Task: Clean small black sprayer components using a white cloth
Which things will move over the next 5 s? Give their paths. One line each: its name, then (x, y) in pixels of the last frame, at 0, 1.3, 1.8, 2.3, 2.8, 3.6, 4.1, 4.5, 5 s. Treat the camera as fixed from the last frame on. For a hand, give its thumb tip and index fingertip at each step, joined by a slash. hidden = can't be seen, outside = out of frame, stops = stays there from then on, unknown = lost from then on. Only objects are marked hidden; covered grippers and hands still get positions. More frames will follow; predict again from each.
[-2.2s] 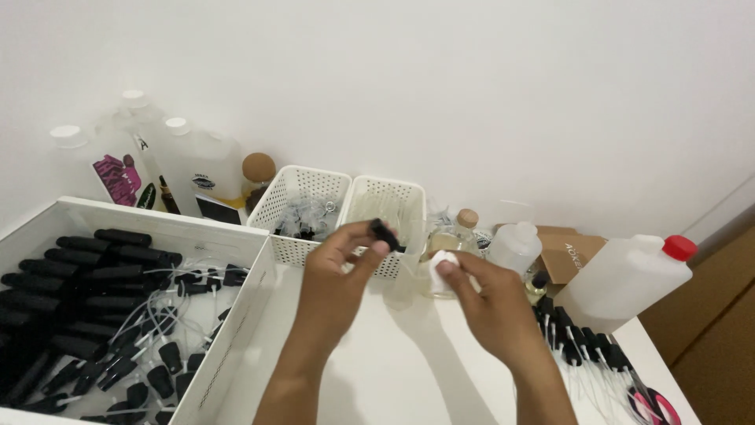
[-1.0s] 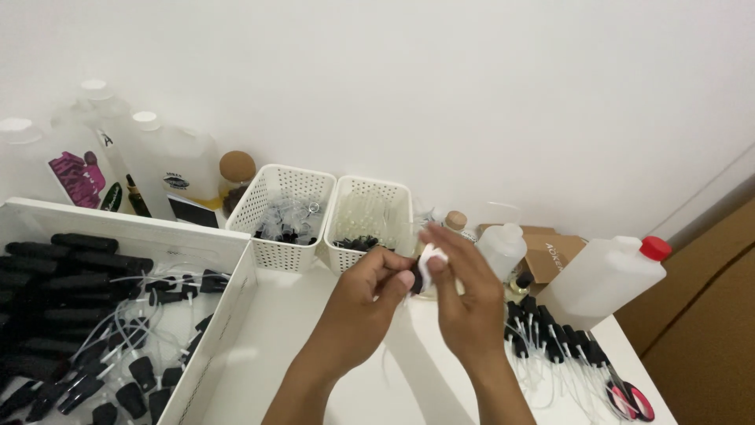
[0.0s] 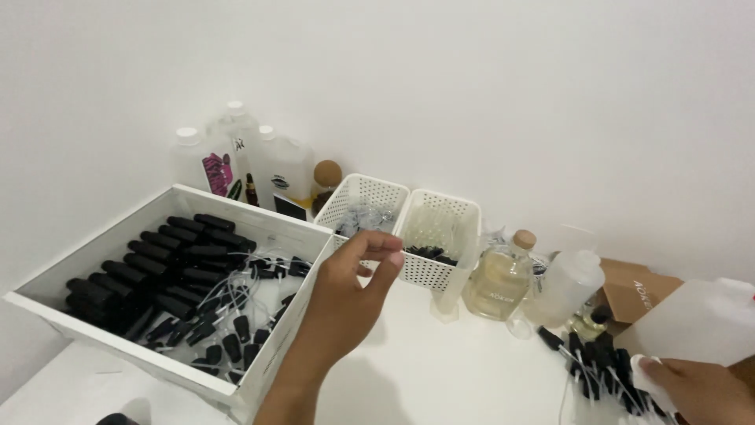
white cloth: (648, 380) (560, 282) (482, 283) (522, 285) (467, 300) (486, 277) (465, 303) (494, 282) (488, 293)
black sprayer with dip tube: hidden (332, 219) (465, 259) (387, 223) (450, 255) (436, 248) (388, 228) (443, 247) (387, 220)
left hand: (395, 257)/(402, 251) (344, 231)/(339, 213) (471, 275)/(465, 245) (389, 234)/(385, 207) (447, 267)/(455, 237) (446, 252)/(432, 238) (401, 226)/(387, 222) (449, 255)/(442, 233) (384, 223)/(383, 202)
right hand: (641, 351)/(649, 367) (564, 277)/(553, 256) (486, 274)/(473, 296) (532, 264)/(508, 261) (469, 289)/(456, 314) (490, 272)/(481, 253) (464, 292)/(465, 312) (501, 270)/(479, 263) (492, 280)/(477, 303)

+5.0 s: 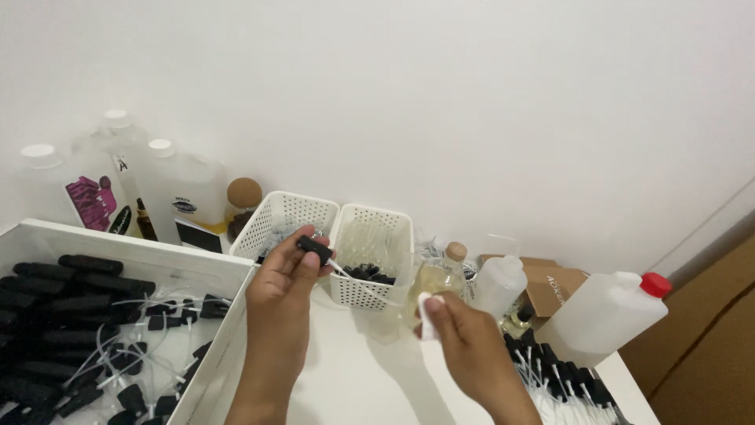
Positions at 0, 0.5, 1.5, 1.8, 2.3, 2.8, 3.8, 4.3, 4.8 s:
white cloth: (427, 314) (401, 331) (438, 312) (435, 302) (428, 298) (426, 300) (427, 303) (418, 303) (406, 317)
black sprayer with dip tube: (315, 249) (364, 262) (407, 300) (405, 305) (403, 309) (403, 308) (400, 298) (396, 306) (406, 302)
left hand: (313, 253)/(309, 228) (366, 269)/(339, 235) (399, 288)/(399, 305) (399, 293)/(396, 308) (396, 297)/(390, 313) (393, 294)/(398, 306) (385, 295)/(392, 290) (395, 307)/(404, 300) (384, 307)/(402, 320)
right hand: (431, 301)/(417, 326) (401, 315)/(401, 341) (440, 312)/(455, 310) (436, 302)/(447, 306) (430, 295)/(442, 305) (427, 296)/(438, 303) (420, 307)/(437, 299) (414, 306)/(429, 300) (406, 326)/(411, 314)

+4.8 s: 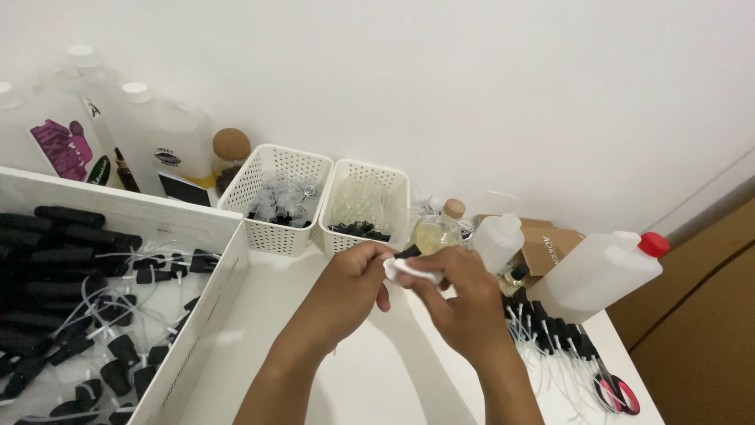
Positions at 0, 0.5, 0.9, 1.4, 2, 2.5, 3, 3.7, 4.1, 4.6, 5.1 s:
white cloth: (405, 270) (407, 273) (419, 259) (412, 273) (440, 239) (435, 242) (431, 248) (437, 242) (412, 264) (414, 269) (422, 252)
left hand: (382, 260)/(400, 273) (383, 257)/(394, 276) (383, 253)/(398, 278) (393, 255)/(394, 267) (388, 257)/(404, 266) (387, 261)/(400, 267) (377, 256)/(396, 260) (387, 259)/(408, 258) (385, 257)/(406, 261) (389, 256)/(406, 276) (383, 260)/(399, 275)
right hand: (404, 279)/(409, 268) (408, 278)/(413, 268) (420, 262)/(429, 257) (414, 275)/(419, 267) (443, 243)/(452, 241) (439, 246)/(449, 243) (434, 249)/(441, 250) (438, 243)/(446, 243) (413, 264)/(420, 260) (417, 268)/(423, 262) (421, 255)/(427, 249)

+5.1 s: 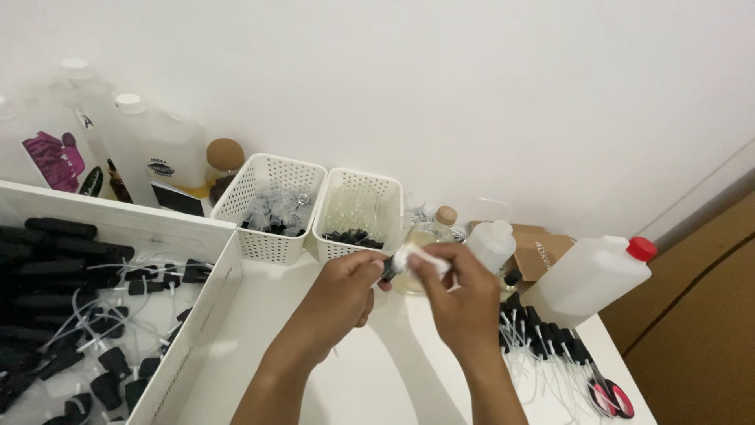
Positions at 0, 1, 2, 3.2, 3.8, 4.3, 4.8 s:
white cloth: (415, 259) (436, 248) (436, 245) (443, 247) (538, 296) (556, 320) (527, 290)
black sprayer with dip tube: (389, 269) (397, 265) (395, 267) (396, 266) (531, 254) hidden hidden
left hand: (377, 267)/(392, 282) (385, 267)/(399, 269) (379, 256)/(392, 268) (380, 263)/(394, 278) (359, 240)/(368, 227) (338, 233)/(344, 224) (150, 273)/(156, 278)
right hand: (414, 262)/(420, 256) (435, 251)/(446, 251) (435, 246)/(446, 249) (445, 246)/(454, 245) (536, 291)/(537, 300) (551, 312)/(558, 322) (526, 286)/(521, 282)

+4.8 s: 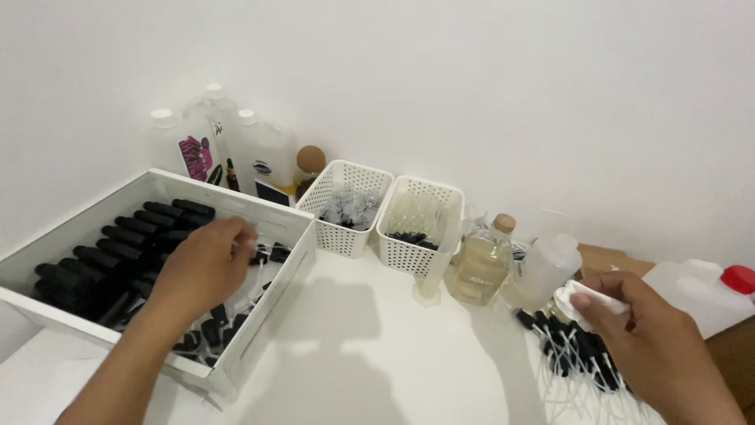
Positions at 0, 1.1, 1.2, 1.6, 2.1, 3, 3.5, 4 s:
white cloth: (584, 302) (501, 254) (484, 246) (421, 246) (429, 258) (429, 254) (483, 256) (429, 267)
black sprayer with dip tube: hidden (404, 212) (408, 214) (402, 213) (369, 204) (406, 217) (372, 203) (389, 212)
left hand: (247, 243)/(251, 249) (403, 213)/(406, 197) (409, 214)/(411, 198) (403, 214)/(405, 204) (363, 200)/(367, 194) (398, 219)/(409, 201) (368, 200)/(367, 190) (384, 208)/(387, 199)
right hand: (581, 297)/(578, 294) (502, 253)/(505, 244) (486, 246)/(489, 238) (422, 238)/(417, 235) (432, 251)/(433, 263) (436, 247)/(433, 263) (491, 248)/(483, 261) (435, 259)/(436, 277)

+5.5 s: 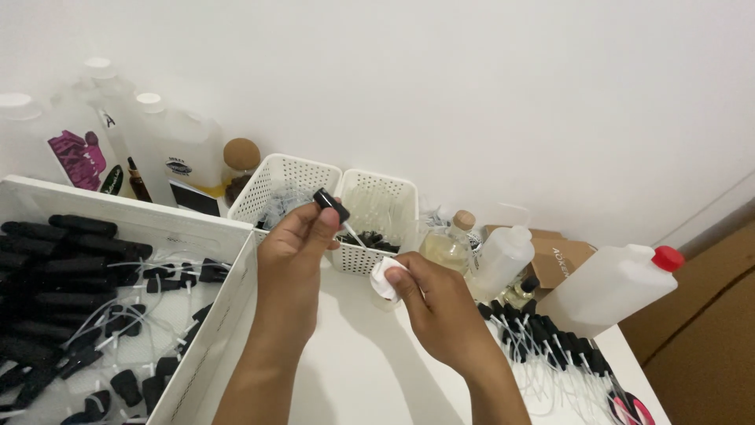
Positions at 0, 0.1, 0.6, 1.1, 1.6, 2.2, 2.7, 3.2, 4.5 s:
white cloth: (386, 277) (393, 285) (415, 268) (440, 243) (407, 269) (415, 254) (431, 243) stops
black sprayer with dip tube: (332, 207) (318, 202) (391, 236) (408, 262) (400, 248) (393, 267) stops
left hand: (333, 211)/(337, 204) (316, 208)/(327, 195) (379, 237)/(375, 243) (397, 258)/(396, 270) (387, 248)/(387, 260) (391, 256)/(387, 268) (387, 250)/(388, 267) (368, 248)/(384, 251) (368, 253)/(390, 261)
right hand: (394, 269)/(396, 288) (399, 274)/(397, 293) (418, 265)/(428, 256) (445, 237)/(453, 238) (411, 268)/(424, 255) (414, 251)/(429, 245) (435, 241)/(446, 237) (434, 242)/(447, 238) (429, 243)/(442, 242)

